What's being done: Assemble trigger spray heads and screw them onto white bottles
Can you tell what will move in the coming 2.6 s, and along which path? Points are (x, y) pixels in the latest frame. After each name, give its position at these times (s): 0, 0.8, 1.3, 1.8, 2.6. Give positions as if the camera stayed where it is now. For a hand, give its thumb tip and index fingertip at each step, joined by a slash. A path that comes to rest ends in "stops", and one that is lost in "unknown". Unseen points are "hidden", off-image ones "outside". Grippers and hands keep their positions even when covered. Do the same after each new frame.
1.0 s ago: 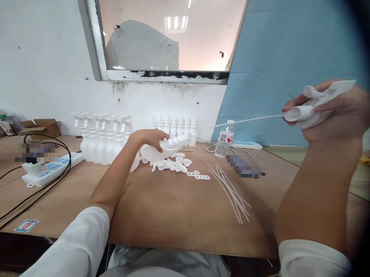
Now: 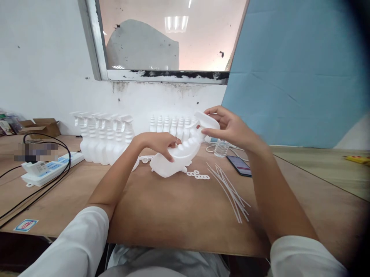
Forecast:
white plastic bottle: (175, 157) (178, 164) (175, 165) (174, 167) (174, 169)
white trigger spray head: (206, 122) (189, 128) (180, 128) (177, 128) (177, 130)
left hand: (174, 162)/(179, 151) (178, 161)/(183, 152) (183, 125)/(182, 124) (179, 127)/(172, 127) (179, 129)/(170, 127)
right hand: (202, 133)/(205, 119) (188, 134)/(189, 129) (179, 135)/(180, 127) (175, 138)/(176, 132) (172, 140)/(172, 138)

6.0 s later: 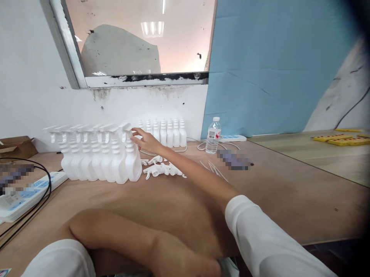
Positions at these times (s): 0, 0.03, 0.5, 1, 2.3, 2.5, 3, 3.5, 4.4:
right hand: (131, 138)/(131, 131) (133, 138)/(132, 130) (192, 149)/(189, 147) (201, 161)/(200, 165) (188, 185)/(184, 181) (189, 185)/(185, 180) (188, 188)/(187, 189) (188, 187)/(185, 189) (185, 188)/(179, 187)

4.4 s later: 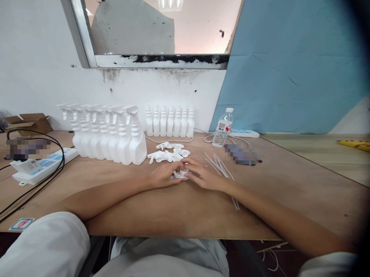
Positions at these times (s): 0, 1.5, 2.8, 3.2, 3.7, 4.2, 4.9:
thin white dip tube: hidden (205, 152) (215, 141) (214, 141) (213, 142) (213, 141) (204, 150)
right hand: (186, 175)/(180, 173) (205, 148)/(207, 149) (214, 142)/(213, 141) (214, 142)/(213, 141) (214, 143)/(213, 142) (202, 150)/(199, 151) (186, 168)/(189, 171)

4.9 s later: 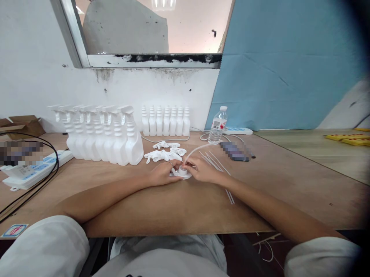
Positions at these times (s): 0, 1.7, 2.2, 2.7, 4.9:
white plastic bottle: (146, 123) (145, 120) (144, 119) (154, 101) (171, 155)
white trigger spray head: (181, 172) (216, 129) (218, 129) (232, 129) hidden
thin white dip tube: (199, 148) (232, 76) (232, 75) (212, 85) hidden
left hand: (181, 178)/(181, 167) (147, 124)/(142, 123) (149, 122)/(144, 122) (158, 106)/(150, 100) (164, 166)/(165, 152)
right hand: (183, 166)/(186, 169) (223, 126)/(226, 126) (225, 125)/(227, 125) (236, 121)/(236, 121) unknown

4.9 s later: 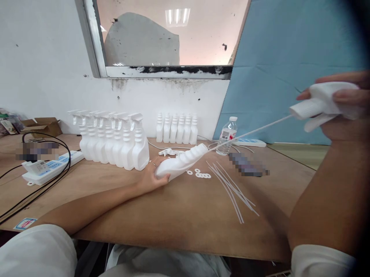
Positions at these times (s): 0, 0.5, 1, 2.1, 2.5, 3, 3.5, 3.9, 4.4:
white plastic bottle: (176, 164) (176, 164) (177, 165) (180, 169) (180, 174) (176, 173) stops
white trigger spray head: hidden hidden hidden (189, 133) (180, 128) (180, 128) (179, 130) stops
left hand: (168, 175)/(170, 160) (169, 174)/(170, 160) (169, 175)/(171, 161) (173, 181)/(173, 165) (169, 167)/(170, 146) (178, 124)/(180, 123) (176, 128)/(178, 124) stops

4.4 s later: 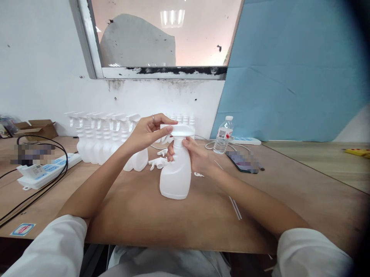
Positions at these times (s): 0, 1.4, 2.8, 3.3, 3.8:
white plastic bottle: (175, 174) (175, 175) (180, 175) (179, 175) (173, 184)
white trigger spray head: (178, 132) (179, 132) (184, 132) (182, 132) (174, 138)
left hand: (175, 129)/(177, 125) (175, 130)/(177, 127) (91, 82)/(92, 90) (129, 103)/(132, 109) (164, 133)/(160, 136)
right hand: (182, 141)/(173, 142) (185, 140)/(173, 146) (174, 153)/(174, 150) (173, 153)/(167, 144) (171, 164)/(157, 152)

